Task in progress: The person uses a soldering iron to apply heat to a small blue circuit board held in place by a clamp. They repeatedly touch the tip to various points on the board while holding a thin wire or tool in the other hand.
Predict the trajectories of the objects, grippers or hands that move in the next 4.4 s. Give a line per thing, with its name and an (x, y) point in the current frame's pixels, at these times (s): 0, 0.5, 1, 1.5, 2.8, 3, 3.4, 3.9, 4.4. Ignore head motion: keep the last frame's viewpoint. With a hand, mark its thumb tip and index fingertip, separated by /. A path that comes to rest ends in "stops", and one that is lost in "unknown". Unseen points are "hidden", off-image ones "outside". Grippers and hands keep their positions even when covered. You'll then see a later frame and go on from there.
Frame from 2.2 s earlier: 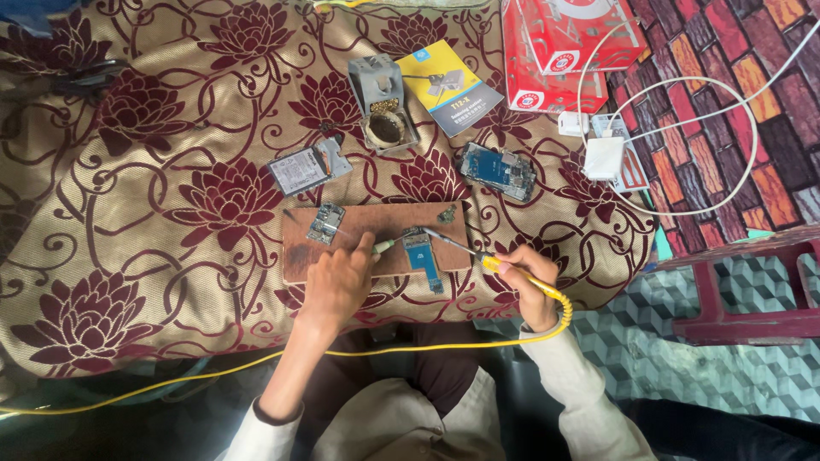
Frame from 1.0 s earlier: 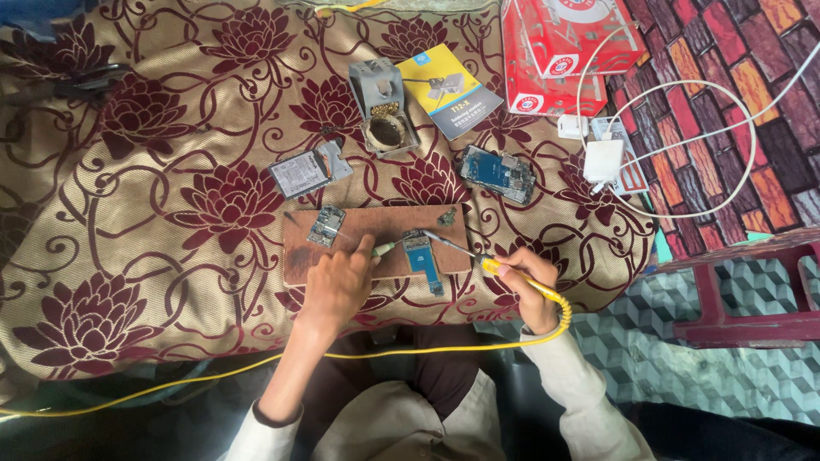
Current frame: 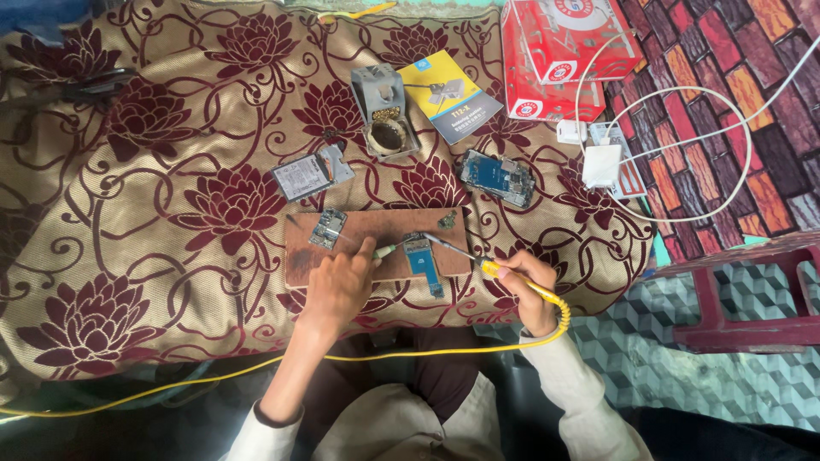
left hand: (377, 263)/(368, 237) (377, 262)/(368, 236) (377, 262)/(368, 236) (382, 269)/(365, 275) (364, 257)/(367, 252) (370, 255)/(367, 251) (371, 255)/(369, 249) (374, 255)/(370, 249) (374, 256)/(364, 256)

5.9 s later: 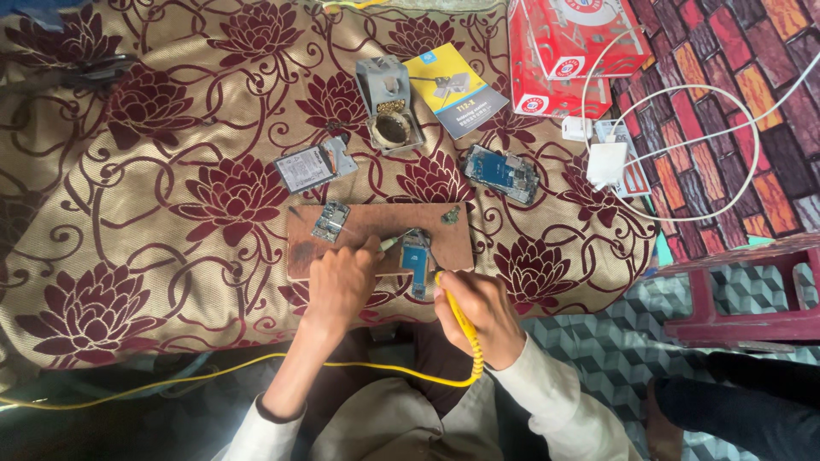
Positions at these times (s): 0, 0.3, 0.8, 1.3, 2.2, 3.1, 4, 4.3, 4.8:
yellow soldering iron: (441, 278) (454, 275) (462, 269) (467, 267) (469, 275) (466, 276) (479, 274) (486, 266) (491, 259)
small blue L-shaped circuit board: (415, 259) (415, 259) (415, 259) (415, 259) (415, 259) (436, 243) (449, 233) stops
right hand: (440, 293)/(445, 290) (454, 285)/(456, 287) (467, 275)/(473, 277) (477, 272)/(479, 271) (478, 282)/(478, 277) (474, 284)/(475, 275) (492, 282)/(490, 283) (502, 272)/(501, 280) (506, 260)/(509, 274)

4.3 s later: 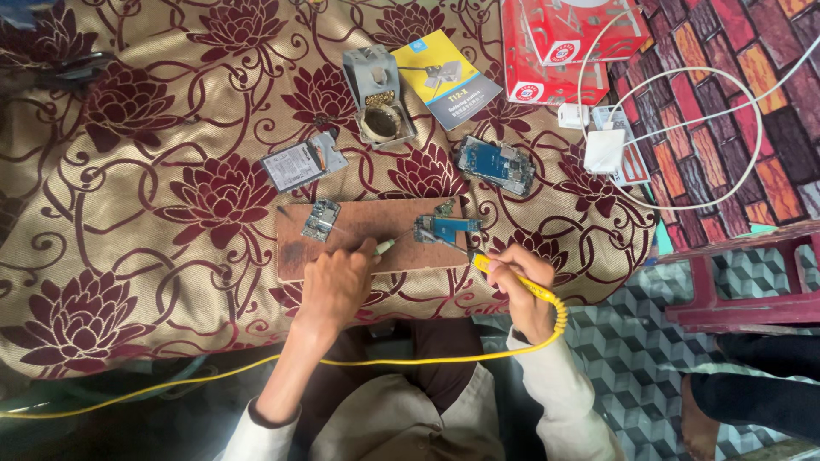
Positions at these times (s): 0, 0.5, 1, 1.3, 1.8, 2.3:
yellow soldering iron: (480, 261) (486, 255) (492, 248) (491, 251) (484, 256) (483, 256)
right hand: (497, 267)/(496, 276) (501, 255)/(504, 270) (508, 248)/(508, 260) (507, 249)/(503, 259) (498, 260)/(495, 260) (495, 260)/(491, 257)

